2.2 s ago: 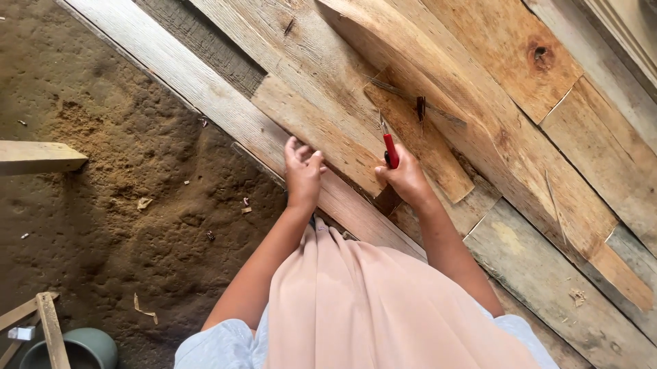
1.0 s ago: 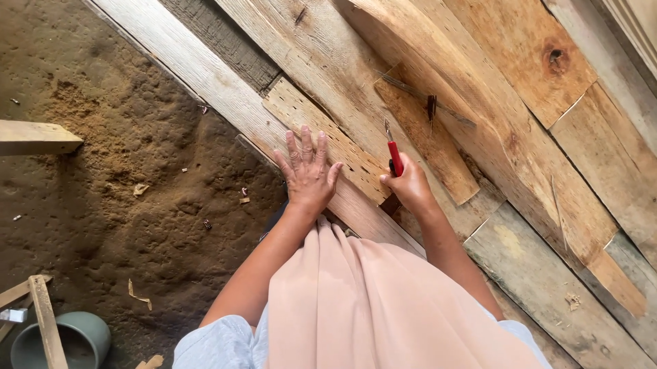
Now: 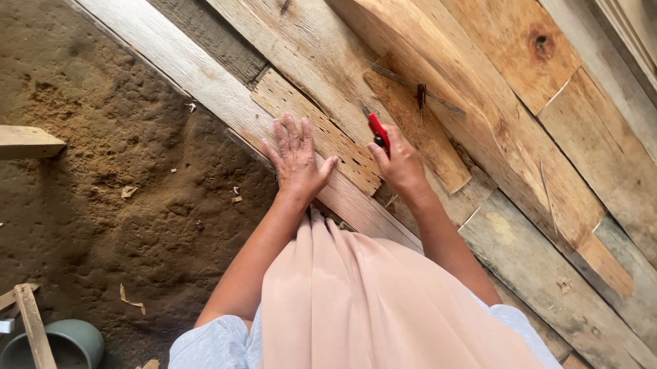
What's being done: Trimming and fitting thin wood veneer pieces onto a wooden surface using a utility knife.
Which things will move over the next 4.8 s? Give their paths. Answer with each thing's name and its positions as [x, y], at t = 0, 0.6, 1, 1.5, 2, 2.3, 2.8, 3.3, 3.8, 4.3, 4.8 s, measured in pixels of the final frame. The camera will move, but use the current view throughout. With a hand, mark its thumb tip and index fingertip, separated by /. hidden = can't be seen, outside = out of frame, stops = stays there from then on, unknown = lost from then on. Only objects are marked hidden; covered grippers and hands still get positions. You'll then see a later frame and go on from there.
red utility knife: [377, 128] [287, 87] [279, 87] [355, 100] [339, 129] [340, 130] [349, 121] [343, 123] [343, 116] [343, 116] [340, 122]
pale veneer strip with small holes: [318, 131] [308, 139] [308, 139] [307, 133] [308, 119] [307, 115] [307, 117] [308, 121] [309, 116] stops
left hand: [333, 160]/[305, 121] [329, 165]/[300, 123] [328, 167]/[298, 125] [314, 155]/[292, 117] [268, 99]/[254, 80] [270, 96]/[253, 78] [260, 77]/[255, 72] [255, 86]/[256, 79] [264, 96]/[260, 74] [294, 103]/[259, 74] [294, 109]/[257, 77]
right hand: [366, 144]/[378, 128] [294, 111]/[288, 81] [293, 109]/[281, 80] [352, 119]/[358, 107] [347, 153]/[350, 133] [348, 151]/[349, 131] [346, 142]/[351, 128] [347, 142]/[348, 129] [348, 131]/[347, 119] [347, 129]/[348, 118] [344, 137]/[349, 126]

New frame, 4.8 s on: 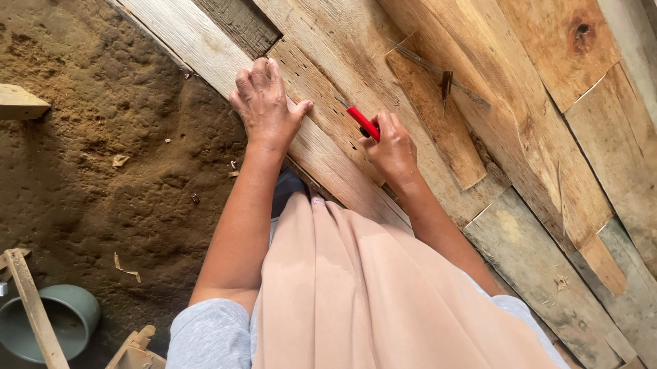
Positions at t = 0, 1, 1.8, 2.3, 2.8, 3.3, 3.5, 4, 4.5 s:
red utility knife: [361, 121] [431, 113] [337, 134] [330, 138] [329, 138] [359, 145] [352, 163] [352, 179] [353, 178]
orange-brown veneer strip: [437, 115] [427, 101] [332, 110] [332, 111] [335, 108] [335, 106] [335, 96] [353, 99] [350, 101]
left hand: [310, 101]/[269, 62] [310, 97]/[268, 53] [270, 117]/[255, 65] [296, 94]/[282, 67] [320, 105]/[283, 65] [321, 104]/[286, 64] [318, 99]/[280, 60] [329, 109]/[281, 54] [327, 110]/[279, 55]
right hand: [364, 138]/[372, 126] [424, 131]/[442, 125] [344, 150]/[359, 135] [340, 154]/[355, 138] [340, 156]/[356, 137] [366, 160]/[379, 150] [368, 166]/[375, 158] [380, 173]/[377, 173] [380, 173]/[377, 173]

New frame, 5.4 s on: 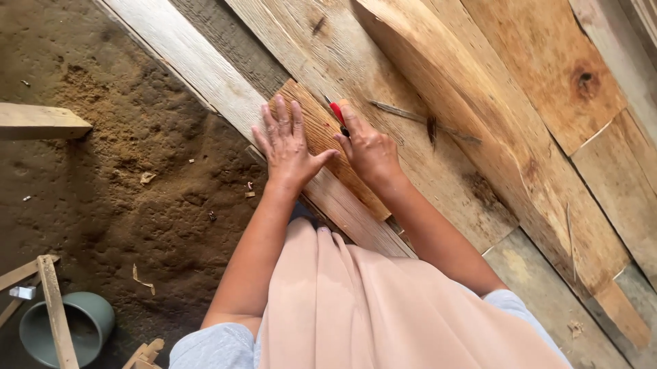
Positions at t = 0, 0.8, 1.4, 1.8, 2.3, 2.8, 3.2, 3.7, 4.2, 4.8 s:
red utility knife: [338, 114] [314, 102] [326, 120] [328, 131] [344, 155] [361, 171] [362, 171] [378, 183] stops
orange-brown veneer strip: [332, 150] [328, 152] [324, 151] [325, 157] [321, 161] [320, 159] [314, 156] [315, 149] [311, 147] [312, 145]
left hand: [333, 155]/[294, 102] [334, 162]/[296, 106] [334, 157]/[291, 102] [341, 176]/[305, 123] [344, 178]/[311, 132] [357, 190]/[318, 136] [361, 195]/[325, 143] [358, 188]/[324, 141] [365, 194]/[327, 143] [363, 191]/[327, 140]
right hand: [336, 134]/[343, 104] [313, 122]/[320, 96] [330, 141]/[336, 121] [330, 153]/[336, 132] [350, 177]/[351, 153] [368, 191]/[369, 168] [368, 191]/[370, 165] [383, 204]/[384, 179] [379, 199]/[382, 173] [377, 203]/[381, 176]

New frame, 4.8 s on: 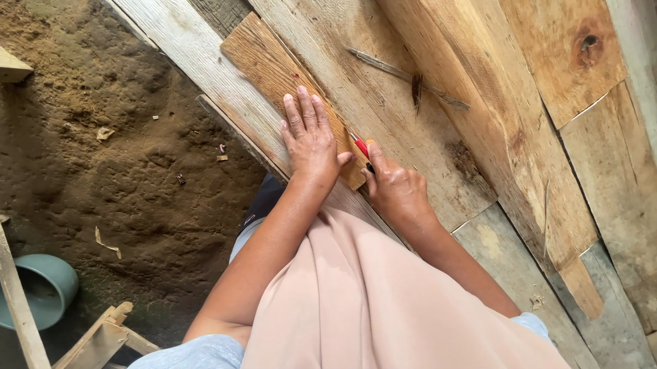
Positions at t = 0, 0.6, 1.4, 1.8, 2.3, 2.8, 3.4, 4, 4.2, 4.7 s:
red utility knife: [362, 149] [378, 168] [391, 155] [371, 125] [339, 94] [329, 87] [343, 110] [352, 87] [335, 74] [356, 119]
orange-brown veneer strip: [298, 103] [299, 101] [306, 99] [307, 97] [306, 103] [301, 100] [298, 99] [316, 104] [318, 106] [320, 112]
left hand: [351, 159]/[315, 98] [351, 158]/[313, 97] [355, 155]/[314, 93] [359, 157]/[318, 95] [345, 150]/[316, 96] [343, 149]/[316, 94] [346, 147]/[314, 92] [332, 128]/[322, 92] [315, 108]/[318, 88] [284, 63]/[258, 44]
right hand: [364, 171]/[370, 141] [381, 190]/[387, 161] [388, 172]/[395, 157] [379, 145]/[385, 131] [338, 114]/[345, 83] [329, 110]/[334, 80] [346, 135]/[351, 103] [351, 103]/[362, 92] [343, 92]/[352, 83] [346, 129]/[361, 112]

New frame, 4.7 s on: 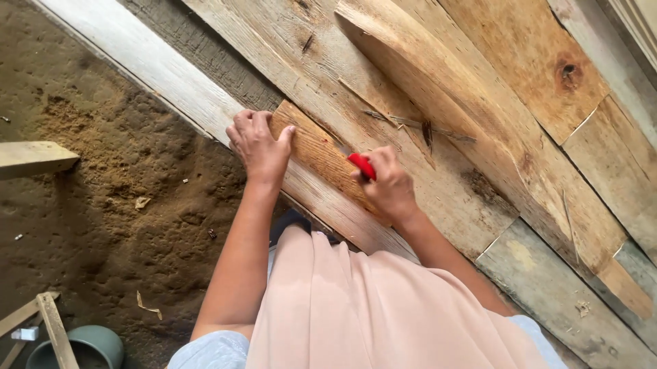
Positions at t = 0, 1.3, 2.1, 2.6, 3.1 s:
red utility knife: [360, 164] [412, 165] [388, 179] stops
pale veneer strip with small holes: [313, 125] [334, 153] [330, 153] [319, 149] [318, 145]
orange-brown veneer strip: [328, 164] [379, 60] stops
left hand: [293, 129]/[270, 118] [289, 120]/[276, 101] [292, 120]/[278, 98] [370, 189]/[376, 162] [373, 198]/[381, 163]
right hand: [353, 173]/[363, 157] [401, 181]/[410, 171] [379, 204]/[397, 181] [387, 196]/[396, 184] [387, 196]/[398, 183]

